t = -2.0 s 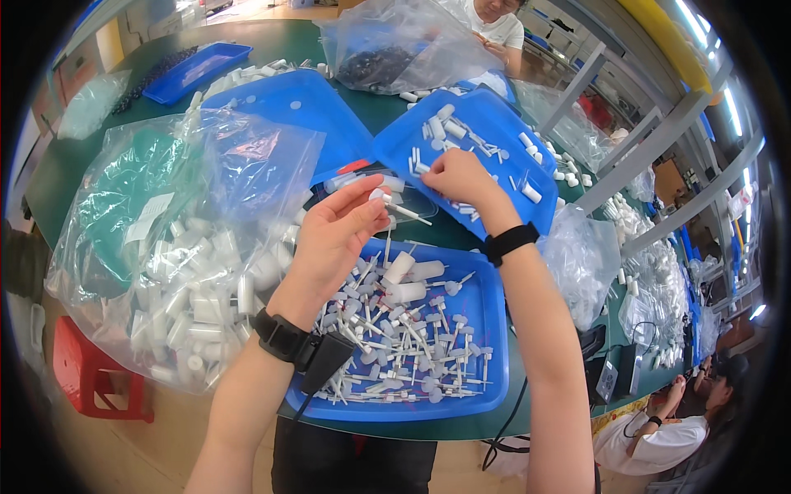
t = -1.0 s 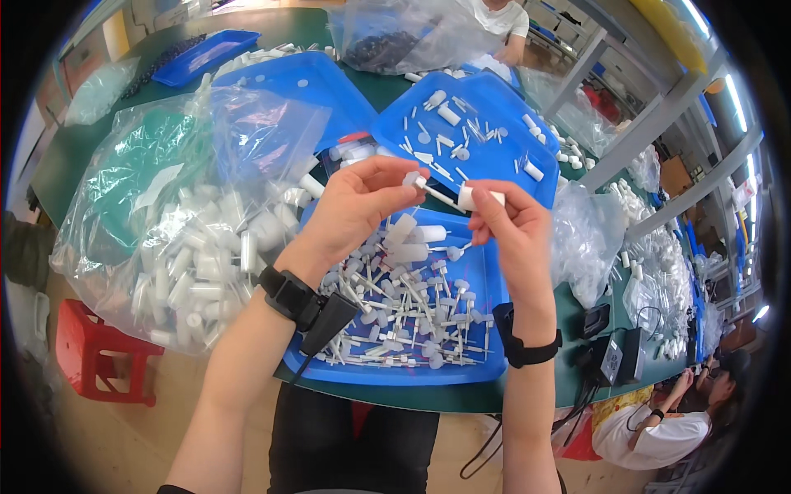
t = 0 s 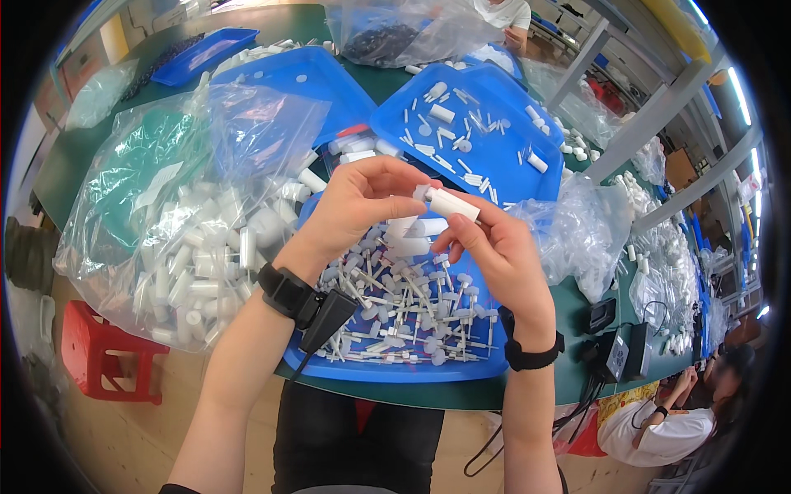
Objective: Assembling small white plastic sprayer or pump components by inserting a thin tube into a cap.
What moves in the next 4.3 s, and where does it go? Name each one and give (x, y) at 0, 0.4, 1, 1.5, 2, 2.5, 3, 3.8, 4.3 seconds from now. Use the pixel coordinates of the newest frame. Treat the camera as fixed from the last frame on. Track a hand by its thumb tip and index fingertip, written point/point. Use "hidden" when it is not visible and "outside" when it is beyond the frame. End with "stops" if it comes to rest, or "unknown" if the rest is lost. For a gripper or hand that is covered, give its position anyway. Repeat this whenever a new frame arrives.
white pump stem with round head: (428, 195) (433, 213) (428, 233) hidden hidden hidden hidden hidden hidden
white cylindrical cap: (454, 206) (456, 219) (436, 243) (444, 259) stops
white pump stem with round head: hidden hidden hidden (417, 180) (405, 169) (407, 162) (410, 159) (436, 197) (438, 200)
white cylindrical cap: (442, 112) (442, 112) (442, 112) (442, 112) (445, 113) (452, 147) (476, 157) (482, 216) (476, 215)
left hand: (421, 209)/(427, 185) (421, 224)/(433, 200) (420, 240)/(431, 192) (411, 181)/(425, 165) (386, 159)/(390, 155) (381, 147)/(389, 147) (389, 162)/(391, 138) (415, 205)/(422, 178) (422, 212)/(431, 179)
right hand: (455, 222)/(444, 196) (446, 235)/(445, 209) (450, 260)/(459, 253) (422, 189)/(427, 168) (444, 118)/(449, 110) (454, 149)/(456, 143) (494, 150)/(475, 151) (511, 184)/(470, 232) (487, 223)/(478, 205)

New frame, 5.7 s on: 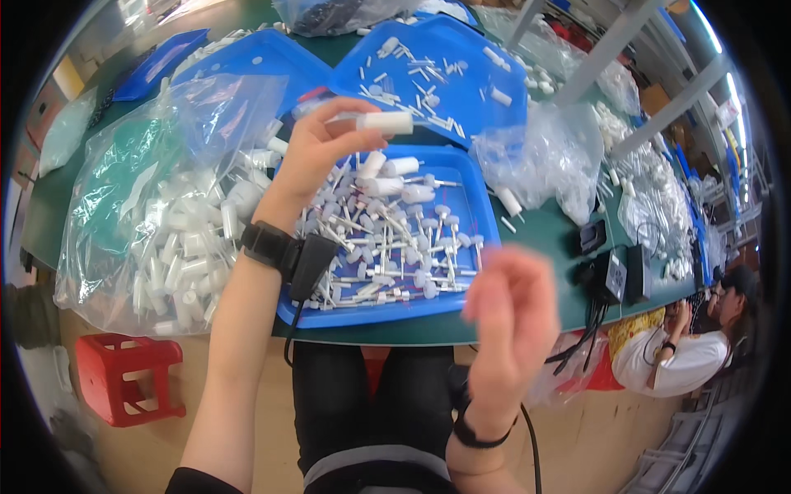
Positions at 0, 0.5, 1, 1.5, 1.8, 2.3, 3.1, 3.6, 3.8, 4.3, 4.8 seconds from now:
white pump stem with round head: (358, 121) (354, 122) (349, 122) (357, 130) (347, 132) (354, 136) hidden hidden hidden hidden hidden
white cylindrical cap: (389, 122) (385, 125) (375, 125) (386, 132) (372, 128) (375, 138) (347, 134) (347, 134) hidden hidden hidden
white pump stem with round head: hidden hidden hidden hidden hidden hidden (457, 195) (328, 113) (338, 113) (359, 96) (362, 95)
white cylindrical cap: (388, 47) (388, 47) (388, 47) (388, 47) (388, 47) (388, 47) (388, 47) (388, 47) (382, 49) (406, 100) (427, 157)
left hand: (370, 137)/(374, 114) (368, 128)/(374, 114) (356, 129)/(365, 115) (367, 134)/(372, 121) (362, 136)/(356, 127) (368, 141)/(365, 133) (316, 99)/(342, 114) (304, 94)/(330, 94) (317, 97)/(340, 93) (332, 113)/(343, 98) (333, 111)/(344, 95)
right hand: (462, 286)/(471, 263) (452, 474)/(449, 481) (430, 464)/(427, 471) (431, 460)/(430, 466) (437, 461)/(438, 467) (437, 290)/(447, 289) (462, 162)/(463, 156) (350, 66)/(353, 65) (378, 57)/(385, 52) (407, 71)/(416, 69) (425, 163)/(417, 150)

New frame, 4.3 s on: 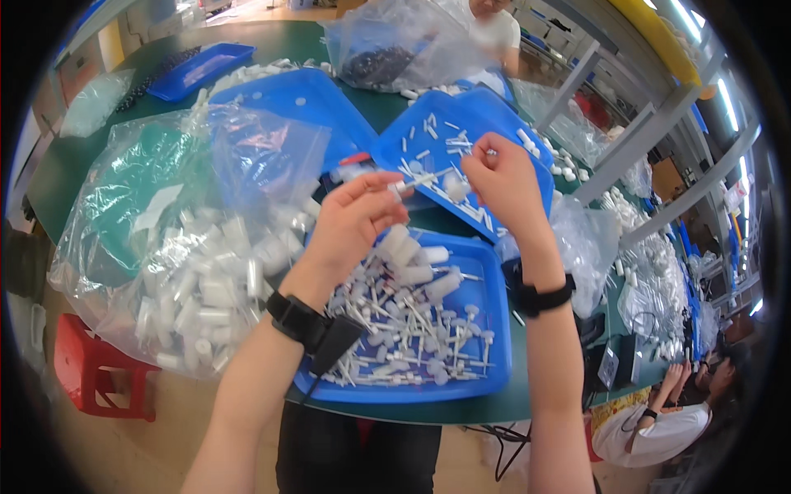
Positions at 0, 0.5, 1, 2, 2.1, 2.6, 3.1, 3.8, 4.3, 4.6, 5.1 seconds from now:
white pump stem with round head: (418, 182) (420, 180) (452, 228) (451, 253) (452, 256) (447, 255) (444, 255) (410, 211) hidden hidden hidden
white cylindrical cap: (456, 186) (463, 245) (502, 236) (478, 260) (478, 263) (467, 255) (461, 252) (426, 207) (454, 230) stops
white pump stem with round head: hidden hidden hidden hidden hidden hidden hidden hidden (496, 267) (440, 275) (444, 248)
left hand: (390, 194)/(401, 178) (390, 191)/(401, 174) (417, 227)/(433, 207) (428, 260)/(444, 236) (428, 261)/(444, 237) (432, 264)/(446, 239) (431, 264)/(443, 242) (408, 215)/(423, 205) (421, 222)/(427, 225) (436, 265)/(443, 251) (424, 249)/(432, 232)
right hand: (464, 160)/(471, 158) (462, 254)/(456, 238) (516, 239)/(504, 229) (504, 258)/(488, 260) (499, 261)/(486, 264) (482, 279)/(486, 250) (481, 274)/(484, 260) (450, 310)/(459, 302) (492, 262)/(495, 269) (445, 287)/(452, 281) (467, 269)/(467, 270)

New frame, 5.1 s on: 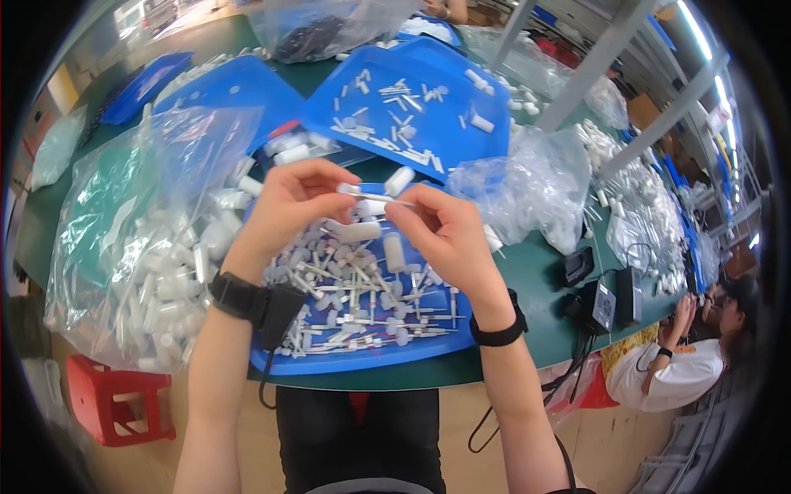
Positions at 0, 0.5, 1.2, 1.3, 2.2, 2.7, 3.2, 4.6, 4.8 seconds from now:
white pump stem with round head: (368, 195) (364, 205) (341, 152) (347, 154) (324, 152) (207, 121) (107, 176) (128, 216) (137, 220)
blue plastic tray with red label: (230, 109) (230, 109) (230, 109) (230, 109) (230, 109) (230, 116) (264, 78) (124, 119) (99, 141)
large clear bag of white caps: (148, 242) (148, 242) (148, 242) (148, 242) (148, 242) (147, 244) (119, 262) stops
crumpled clear plastic bag: (529, 188) (529, 188) (538, 188) (541, 189) stops
left hand: (346, 200)/(355, 182) (348, 210)/(354, 190) (314, 153)/(323, 147) (318, 154)/(327, 147) (307, 150)/(313, 148) (193, 141)/(163, 140) (87, 203)/(77, 211) (94, 229)/(80, 235) (109, 220)/(90, 232)
right hand: (397, 212)/(400, 214) (397, 225)/(392, 217) (499, 204)/(518, 174) (514, 206)/(524, 183) (311, 75)/(329, 58) (297, 107)/(316, 92) (331, 55)/(340, 52) (161, 119)/(177, 110) (141, 131)/(152, 123)

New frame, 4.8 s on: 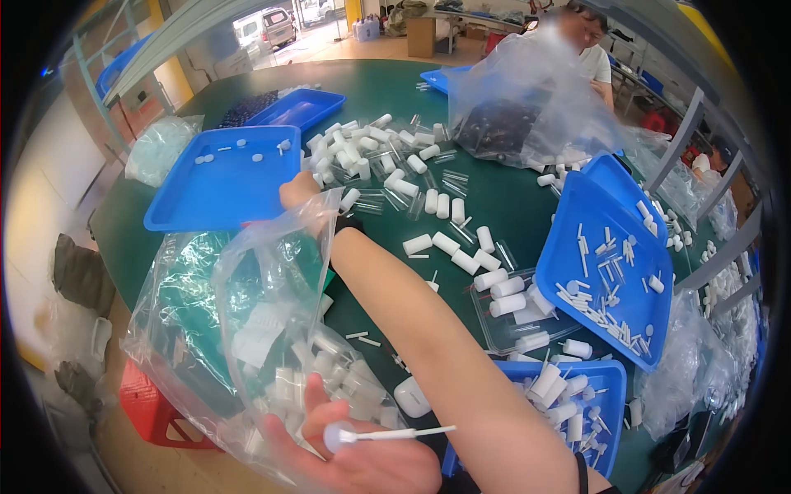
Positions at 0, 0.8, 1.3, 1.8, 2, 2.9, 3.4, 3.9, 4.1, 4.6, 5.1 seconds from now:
white pump stem with round head: (379, 435) (393, 405) (385, 394) (400, 419) (416, 422) (389, 359) (426, 350) (484, 344) (489, 351) (479, 341) (516, 320)
white cylindrical cap: hidden hidden hidden hidden hidden hidden hidden hidden hidden (467, 237) (567, 309)
blue plastic tray with red label: (227, 177) (334, 142) (313, 140) (323, 134) (352, 127) (391, 168) (396, 204) stops
large clear bag of white caps: (247, 340) (256, 322) (246, 325) (266, 324) (276, 320) (267, 331) (269, 335) (269, 339) stops
left hand: (342, 444)/(267, 403) (361, 416)/(286, 379) (352, 408)/(288, 369) (372, 428)/(335, 397) (389, 419)/(367, 391) (353, 371)/(343, 336) (390, 357)/(362, 329) (450, 342)/(432, 314) (457, 348)/(442, 322) (461, 337)/(444, 313) (500, 319)/(501, 298)
right hand: (288, 185)/(301, 177) (333, 184)/(349, 190) (346, 182)/(364, 183) (376, 144)/(388, 141) (389, 137)/(405, 135) (412, 203)/(441, 212) (490, 275)/(482, 262) (459, 226)/(483, 198) (457, 221)/(495, 175) (475, 252)/(484, 204) (559, 330)/(557, 310)

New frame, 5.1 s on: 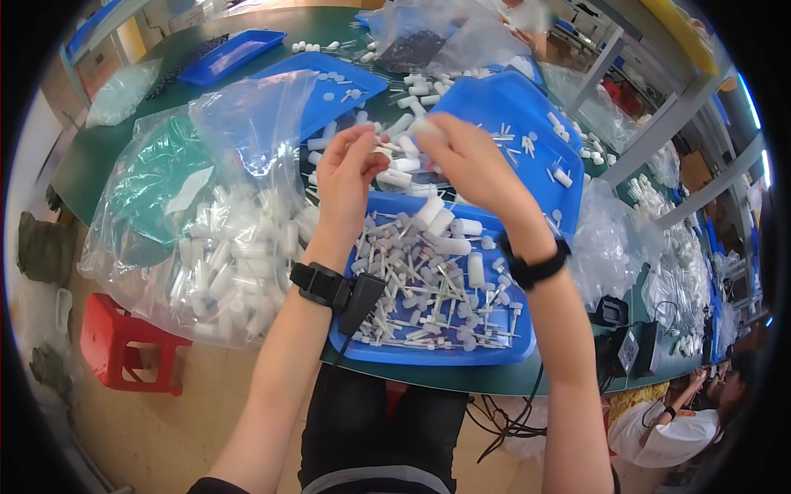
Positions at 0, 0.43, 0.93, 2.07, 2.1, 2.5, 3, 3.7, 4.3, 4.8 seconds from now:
white pump stem with round head: (386, 144) (457, 188) (467, 213) (469, 228) (468, 230) (462, 227) (461, 230) (462, 235) (463, 231) (449, 235)
white cylindrical cap: (428, 132) (511, 214) (520, 229) (505, 242) (504, 241) (490, 236) (486, 239) (485, 243) (485, 236) (464, 240)
left hand: (368, 138)/(373, 130) (441, 177)/(446, 168) (441, 219)/(440, 195) (452, 237)/(456, 209) (452, 237)/(457, 209) (453, 243)/(457, 215) (453, 243)/(456, 218) (453, 242)/(463, 224) (458, 245)/(466, 212) (449, 242)/(447, 224)
right hand: (420, 143)/(423, 139) (505, 225)/(500, 208) (519, 239)/(512, 218) (499, 252)/(495, 225) (499, 251)/(496, 223) (498, 252)/(501, 228) (497, 253)/(504, 228) (491, 259)/(492, 238) (493, 251)/(494, 231) (469, 287)/(478, 281)

